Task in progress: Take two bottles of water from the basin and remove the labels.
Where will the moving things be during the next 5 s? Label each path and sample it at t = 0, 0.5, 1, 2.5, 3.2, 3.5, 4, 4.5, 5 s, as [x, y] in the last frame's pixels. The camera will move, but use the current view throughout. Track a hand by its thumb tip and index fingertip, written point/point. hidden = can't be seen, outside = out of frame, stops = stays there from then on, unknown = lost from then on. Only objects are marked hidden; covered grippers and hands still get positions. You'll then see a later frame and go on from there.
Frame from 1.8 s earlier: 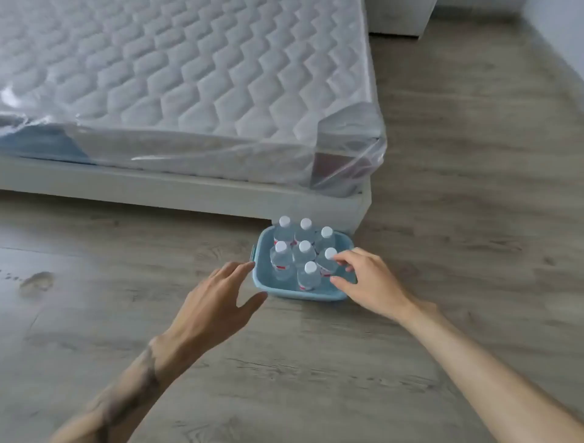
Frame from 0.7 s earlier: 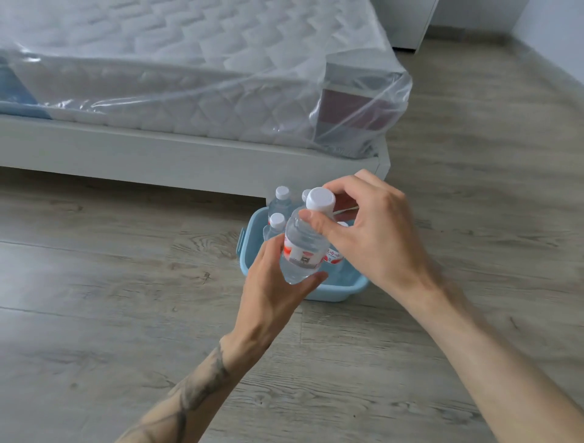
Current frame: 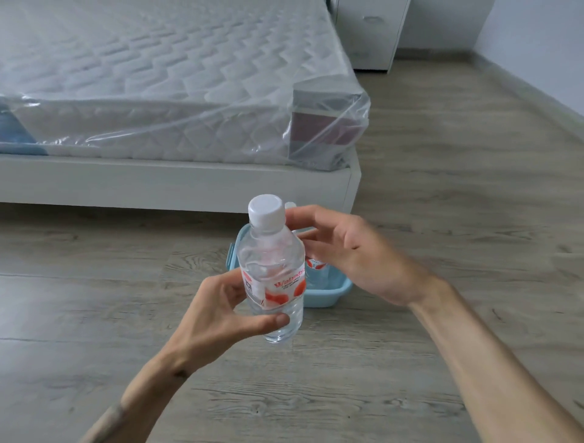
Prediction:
clear water bottle with white cap: [273, 271] [274, 278] [269, 278] [261, 253] [277, 268] [243, 274] [235, 318] [233, 320] [221, 326]
red and white bottle label: [275, 288] [276, 294] [271, 292] [268, 261] [296, 194] [365, 224] [380, 327] [362, 332] [362, 332]
left hand: [288, 316]/[287, 281] [290, 326]/[290, 287] [282, 321]/[285, 284] [285, 289]/[265, 258] [292, 308]/[273, 280] [270, 302]/[251, 270] [258, 347]/[238, 314] [257, 337]/[233, 317] [248, 341]/[219, 314]
right hand: [300, 244]/[277, 222] [303, 258]/[292, 242] [301, 274]/[294, 257] [304, 259]/[300, 257] [317, 186]/[316, 186] [390, 225]/[392, 223] [386, 324]/[389, 322] [365, 292]/[366, 285] [316, 245]/[323, 236]

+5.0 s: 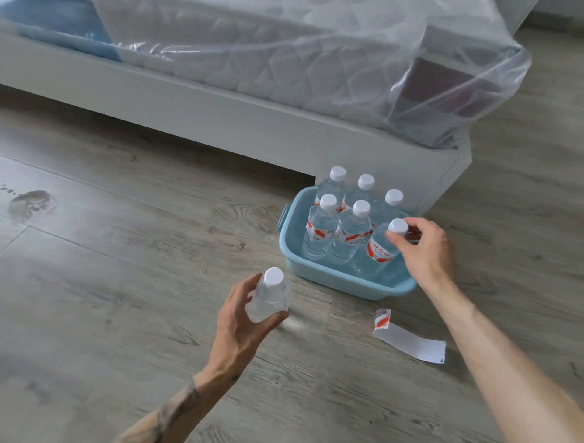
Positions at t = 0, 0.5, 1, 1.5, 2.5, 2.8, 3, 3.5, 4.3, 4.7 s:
clear water bottle with white cap: [269, 298] [283, 303] stops
clear water bottle with white cap: [382, 248] [418, 249] [402, 273] [409, 287] [402, 298] [378, 272] [380, 270] [387, 292] [349, 303] [346, 310]
red and white bottle label: [380, 251] [414, 253] [397, 274] [403, 285] [400, 294] [387, 267] [400, 246] [433, 200] [443, 321] [407, 315]
left hand: [288, 316]/[263, 278] [401, 311]/[372, 253] [401, 324]/[385, 272] [401, 345]/[399, 287] [388, 344]/[388, 292] [372, 321]/[375, 275] [381, 323]/[373, 269] [384, 342]/[365, 282] [358, 345]/[339, 297] [349, 346]/[334, 308]
right hand: [388, 233]/[398, 225] [442, 204]/[457, 192] [515, 211]/[462, 199] [457, 255]/[444, 225] [470, 258]/[469, 271] [465, 255]/[446, 256] [470, 249]/[470, 248] [485, 193]/[485, 185] [462, 328]/[466, 324] [430, 332]/[437, 314]

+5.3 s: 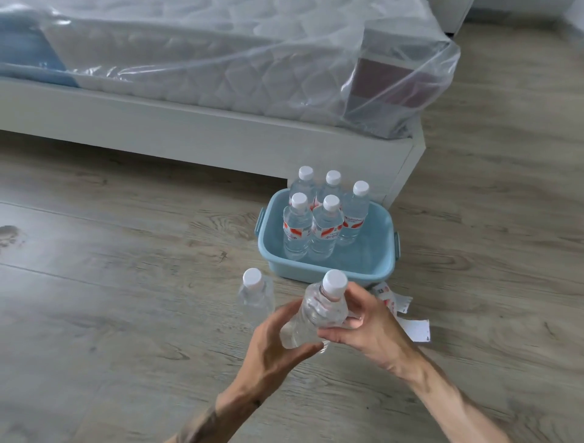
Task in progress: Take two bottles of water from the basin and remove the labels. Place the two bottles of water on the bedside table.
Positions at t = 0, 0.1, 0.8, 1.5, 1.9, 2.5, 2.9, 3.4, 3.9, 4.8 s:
clear water bottle with white cap: [256, 297] [256, 297] [260, 282] hidden hidden hidden hidden hidden outside outside
clear water bottle with white cap: [318, 311] [318, 312] [322, 297] hidden hidden hidden hidden hidden outside outside
left hand: [320, 342]/[308, 304] [304, 348]/[291, 324] [272, 317]/[260, 285] unknown
right hand: [317, 333]/[323, 290] [313, 332]/[322, 294] [311, 316]/[325, 279] unknown

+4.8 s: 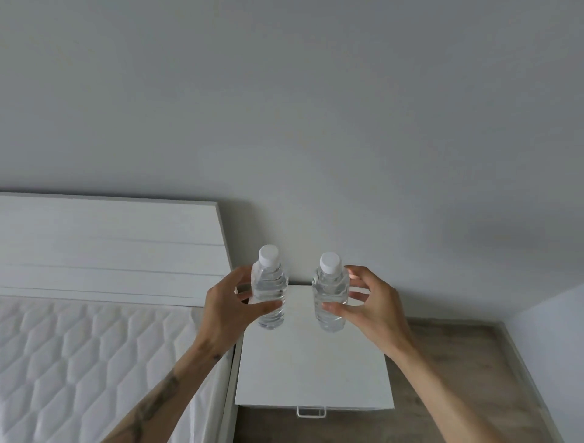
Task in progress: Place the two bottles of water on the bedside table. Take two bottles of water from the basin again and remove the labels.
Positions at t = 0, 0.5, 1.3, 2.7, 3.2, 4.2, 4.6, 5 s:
clear water bottle with white cap: [269, 288] [277, 291] [282, 286] [283, 288] stops
clear water bottle with white cap: [330, 292] [306, 290] [301, 287] [302, 289] stops
left hand: [278, 307]/[265, 275] [281, 304]/[274, 283] [286, 297]/[278, 278] [286, 299]/[278, 278] [284, 292]/[273, 269] [4, 423]/outside unknown
right hand: [323, 311]/[338, 275] [302, 301]/[310, 282] [297, 298]/[304, 280] [297, 298]/[304, 279] [297, 296]/[310, 271] [175, 352]/[171, 213] unknown

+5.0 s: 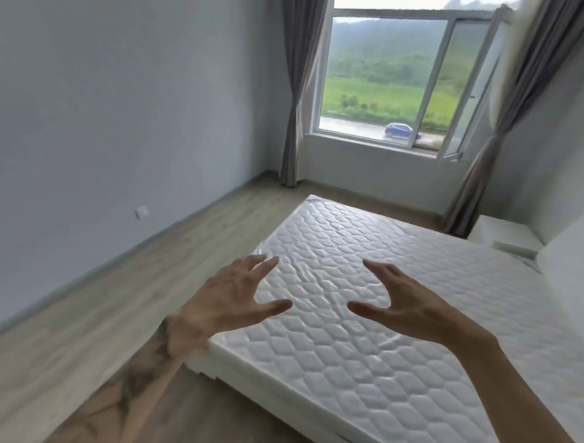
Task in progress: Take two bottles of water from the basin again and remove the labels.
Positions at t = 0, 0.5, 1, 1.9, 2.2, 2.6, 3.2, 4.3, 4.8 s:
clear water bottle with white cap: hidden hidden [191, 335] [191, 335] [191, 335] [191, 335] [191, 335] [173, 311] [177, 304]
red and white bottle label: hidden hidden hidden hidden hidden hidden [181, 316] [156, 292] [157, 284]
left hand: [292, 299]/[279, 251] [80, 232]/[76, 211] [28, 188]/[36, 171] [139, 168]/[159, 165] [156, 186]/[180, 191] [166, 237]/[185, 239] [175, 298]/[189, 298] [151, 296]/[161, 295] [149, 286]/[157, 286]
right hand: [351, 304]/[360, 256] [122, 231]/[144, 206] [58, 193]/[92, 180] [143, 182]/[169, 186] [154, 201]/[173, 211] [159, 256]/[171, 262] [182, 317]/[189, 315] [155, 280]/[160, 283] [148, 284]/[154, 283]

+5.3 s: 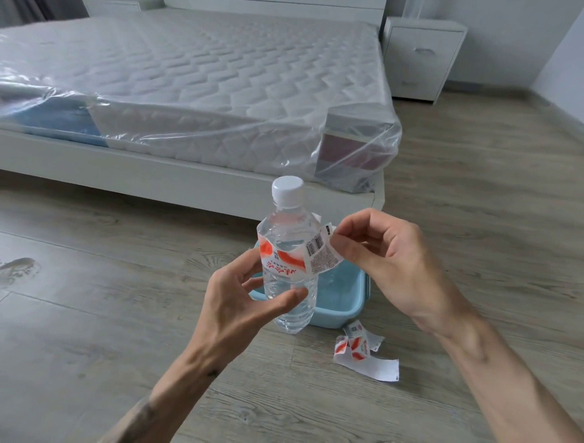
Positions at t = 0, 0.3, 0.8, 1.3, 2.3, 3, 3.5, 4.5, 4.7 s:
clear water bottle with white cap: [290, 256] [290, 268] [299, 286] [273, 291] [229, 329] [219, 334] stops
clear water bottle with white cap: [278, 255] [278, 255] [278, 255] [278, 255] [278, 255] [275, 265] [284, 256] [300, 250] [293, 242]
red and white bottle label: [299, 256] [296, 259] [348, 204] [414, 305] [430, 339] stops
left hand: [303, 291]/[291, 256] [304, 301]/[288, 263] [313, 324]/[294, 284] [290, 325]/[271, 283] [246, 348]/[226, 330] [235, 350]/[211, 318] [306, 305]/[273, 262] [323, 298]/[291, 260] [315, 286]/[289, 263]
right hand: [332, 243]/[331, 235] [320, 246]/[315, 236] [369, 187]/[369, 184] [425, 280]/[422, 281] [376, 331]/[382, 331] [276, 254]/[280, 246] [285, 231]/[300, 218] [282, 273]/[308, 220] [268, 269]/[307, 222]

